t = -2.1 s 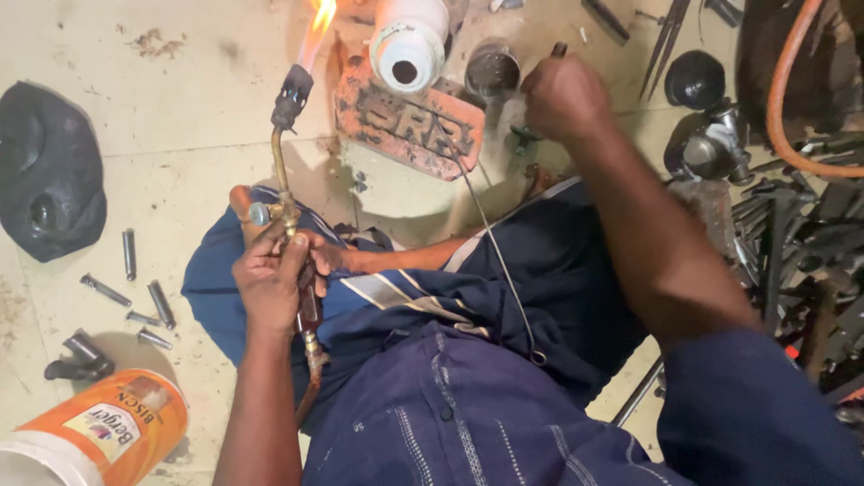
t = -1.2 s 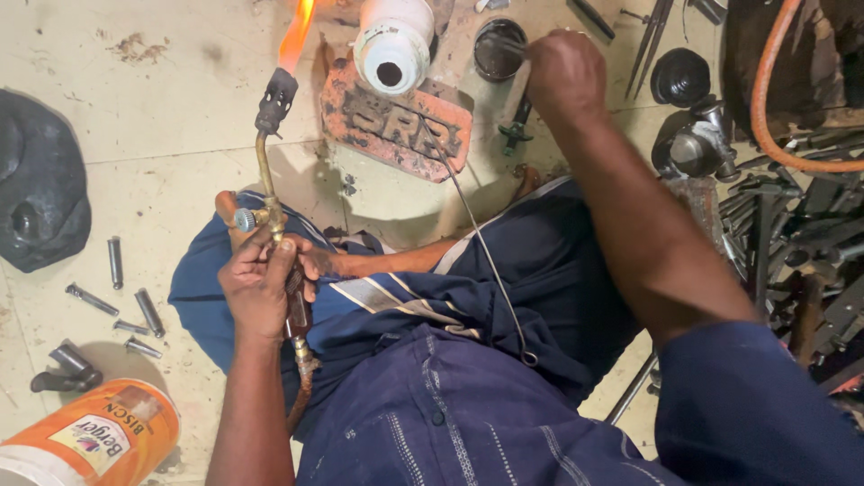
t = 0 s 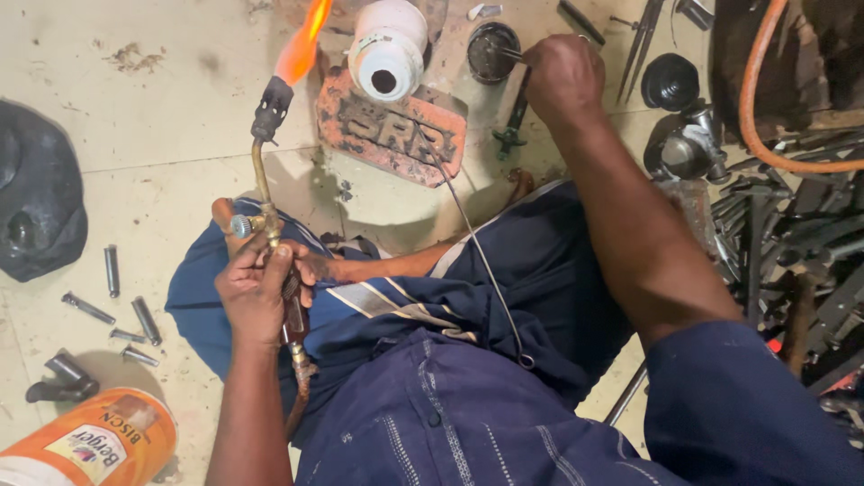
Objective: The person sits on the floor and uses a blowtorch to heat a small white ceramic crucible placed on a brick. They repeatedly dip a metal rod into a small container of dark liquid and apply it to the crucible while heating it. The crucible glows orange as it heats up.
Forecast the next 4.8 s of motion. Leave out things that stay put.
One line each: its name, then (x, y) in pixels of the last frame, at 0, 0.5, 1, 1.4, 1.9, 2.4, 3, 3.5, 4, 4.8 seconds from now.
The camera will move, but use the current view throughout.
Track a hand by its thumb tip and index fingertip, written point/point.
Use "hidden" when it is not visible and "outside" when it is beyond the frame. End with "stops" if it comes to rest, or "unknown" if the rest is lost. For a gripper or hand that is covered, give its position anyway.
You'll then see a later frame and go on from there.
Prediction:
metal tweezers: (516, 55) (506, 67) (521, 68) (504, 89) (500, 69) (501, 72) (499, 85) (504, 71) (502, 77) (492, 83)
right hand: (539, 61)/(522, 56) (535, 74)/(513, 67) (543, 74)/(525, 59) (528, 95)/(516, 96) (534, 65)/(512, 69) (527, 74)/(510, 71) (523, 82)/(510, 80) (529, 80)/(513, 77) (527, 81)/(518, 82) (517, 83)/(504, 82)

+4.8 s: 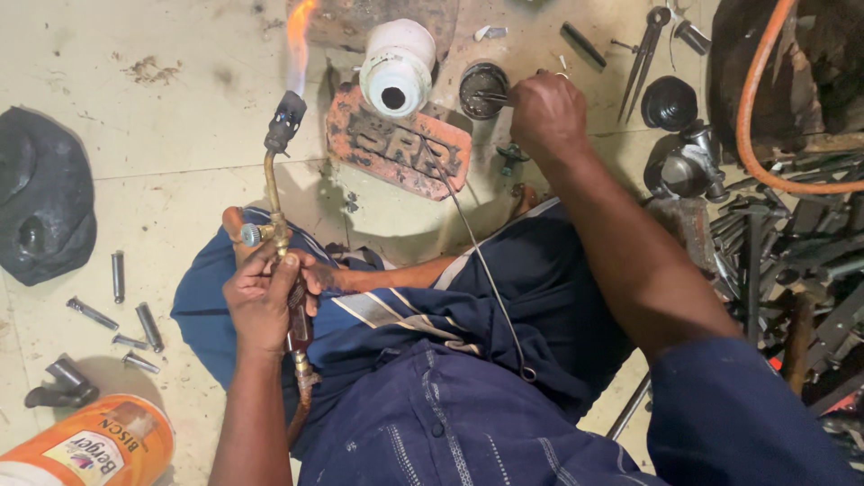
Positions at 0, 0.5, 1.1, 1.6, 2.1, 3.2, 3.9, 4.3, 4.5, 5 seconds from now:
metal tweezers: (499, 99) (497, 102) (522, 106) (477, 69) (463, 73) (465, 69) (465, 71) (480, 55) (555, 26) (494, 93)
left hand: (293, 256)/(294, 233) (293, 255)/(293, 234) (299, 255)/(303, 237) (308, 251)/(317, 249) (308, 251)/(317, 249) (306, 251)/(311, 238) (306, 251)/(313, 244) (303, 252)/(306, 232) (300, 253)/(302, 234) (298, 252)/(297, 227)
right hand: (524, 99)/(511, 98) (520, 106)/(510, 107) (549, 113)/(536, 108) (515, 83)/(502, 79) (494, 86)/(483, 76) (500, 83)/(487, 72) (497, 90)/(486, 77) (514, 70)/(502, 59) (577, 49)/(573, 27) (520, 98)/(508, 96)

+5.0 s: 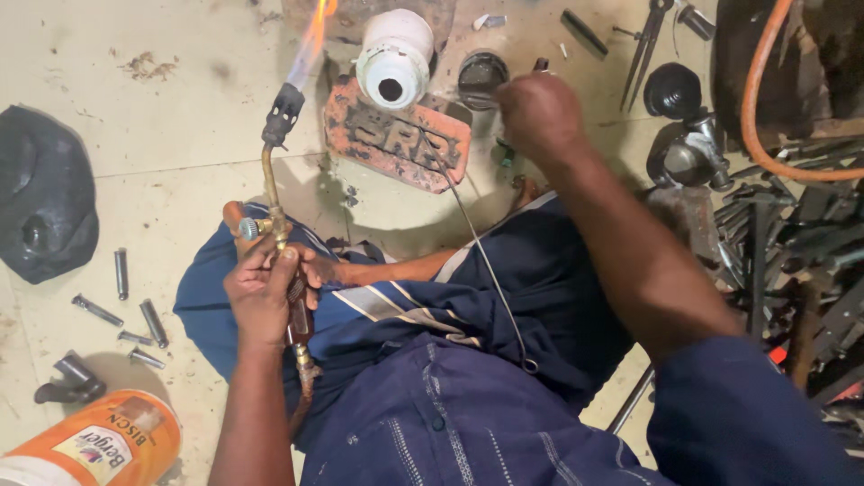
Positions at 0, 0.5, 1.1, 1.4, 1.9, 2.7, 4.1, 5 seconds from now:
metal tweezers: (486, 89) (525, 68) (508, 76) (513, 98) (524, 85) (521, 80) (492, 60) (454, 69)
left hand: (291, 250)/(290, 225) (292, 248)/(292, 226) (290, 249)/(289, 227) (289, 251)/(288, 228) (285, 249)/(285, 228) (289, 247)/(289, 225) (294, 250)/(298, 234) (296, 250)/(302, 238)
right hand: (511, 94)/(500, 92) (543, 73)/(536, 64) (533, 74)/(526, 78) (536, 81)/(535, 91) (558, 79)/(539, 79) (552, 82)/(537, 78) (522, 80)/(518, 70) (491, 82)/(482, 74)

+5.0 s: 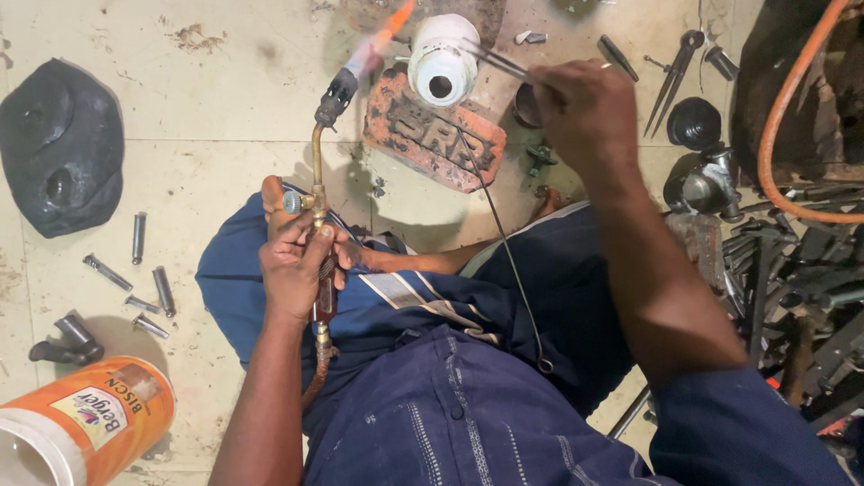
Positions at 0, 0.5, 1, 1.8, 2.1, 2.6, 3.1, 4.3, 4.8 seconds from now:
metal tweezers: (505, 65) (576, 98) (570, 85) (553, 86) (552, 87) (556, 84) (530, 70) (567, 75) (548, 95)
left hand: (329, 226)/(335, 216) (327, 225)/(329, 205) (326, 222)/(326, 202) (326, 221)/(326, 201) (326, 221)/(326, 202) (322, 223)/(323, 202) (325, 223)/(329, 204) (324, 228)/(325, 207) (324, 234)/(321, 215)
right hand: (541, 81)/(533, 72) (607, 104)/(594, 98) (592, 95)/(583, 87) (579, 85)/(573, 90) (576, 86)/(568, 95) (585, 91)/(571, 88) (557, 93)/(554, 85) (585, 86)/(588, 70) (570, 109)/(565, 99)

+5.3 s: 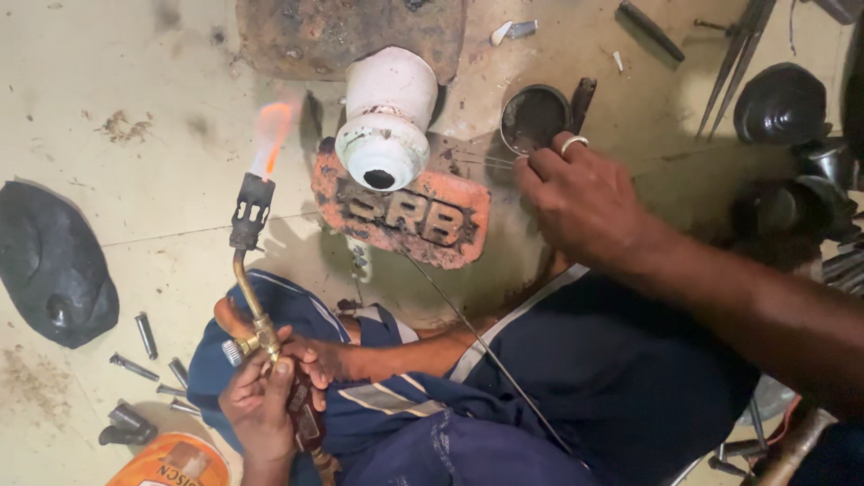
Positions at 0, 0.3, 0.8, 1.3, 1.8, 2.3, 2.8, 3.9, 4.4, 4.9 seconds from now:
brass blowtorch: (265, 333) (264, 337) (263, 339) (257, 343) (267, 344) (264, 346) (261, 347) (263, 343) (251, 366) (247, 378)
metal tweezers: (491, 162) (492, 167) (505, 149) (514, 158) (489, 180) (477, 181) (477, 182) (556, 181) (546, 181) (523, 178)
left hand: (285, 359)/(286, 332) (284, 364)/(285, 336) (281, 364)/(282, 337) (274, 367)/(278, 341) (282, 373)/(285, 342) (281, 375)/(284, 342) (277, 376)/(280, 345) (280, 368)/(284, 338) (271, 393)/(274, 362) (274, 404)/(282, 371)
right hand: (546, 197)/(525, 168) (541, 204)/(524, 172) (563, 195)/(538, 154) (566, 200)/(545, 160) (533, 214)/(525, 185) (527, 215)/(522, 192) (523, 222)/(519, 193) (603, 204)/(593, 195) (594, 237)/(576, 188) (576, 219)/(544, 182)

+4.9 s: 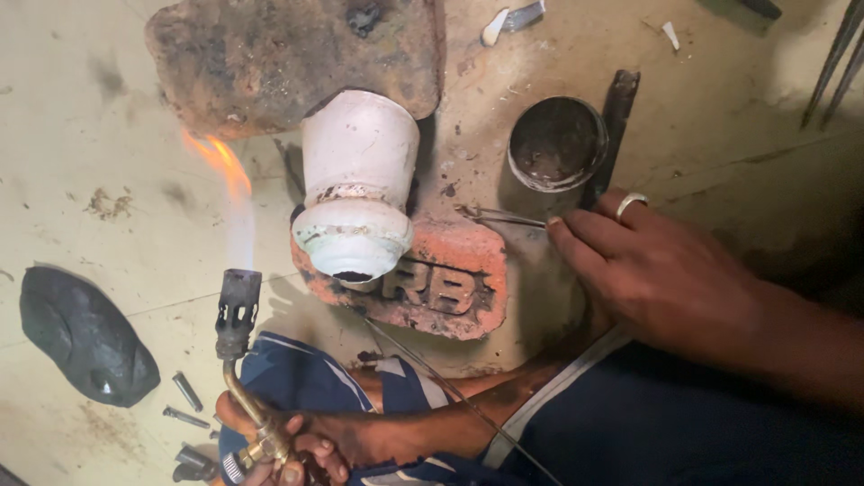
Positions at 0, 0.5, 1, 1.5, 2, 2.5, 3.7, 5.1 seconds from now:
brass blowtorch: (273, 436) (295, 420) (298, 411) (287, 413) (288, 405) (283, 401) outside outside
metal tweezers: (520, 220) (534, 224) (516, 220) (511, 217) (431, 277) (463, 266) outside outside
thin metal rod with looped end: (475, 408) (475, 408) (475, 408) (475, 408) (475, 408) (475, 408) hidden (461, 331)
left hand: (301, 461)/(307, 421) (315, 446)/(317, 408) (314, 435)/(316, 399) (303, 440)/(304, 404) (304, 431)/(301, 389) (301, 433)/(297, 389) outside outside
right hand: (599, 260)/(551, 216) (607, 276)/(573, 225) (603, 277)/(561, 213) (587, 271)/(554, 221) (554, 318)/(516, 284) (586, 316)/(563, 300) outside (460, 462)/(446, 426)

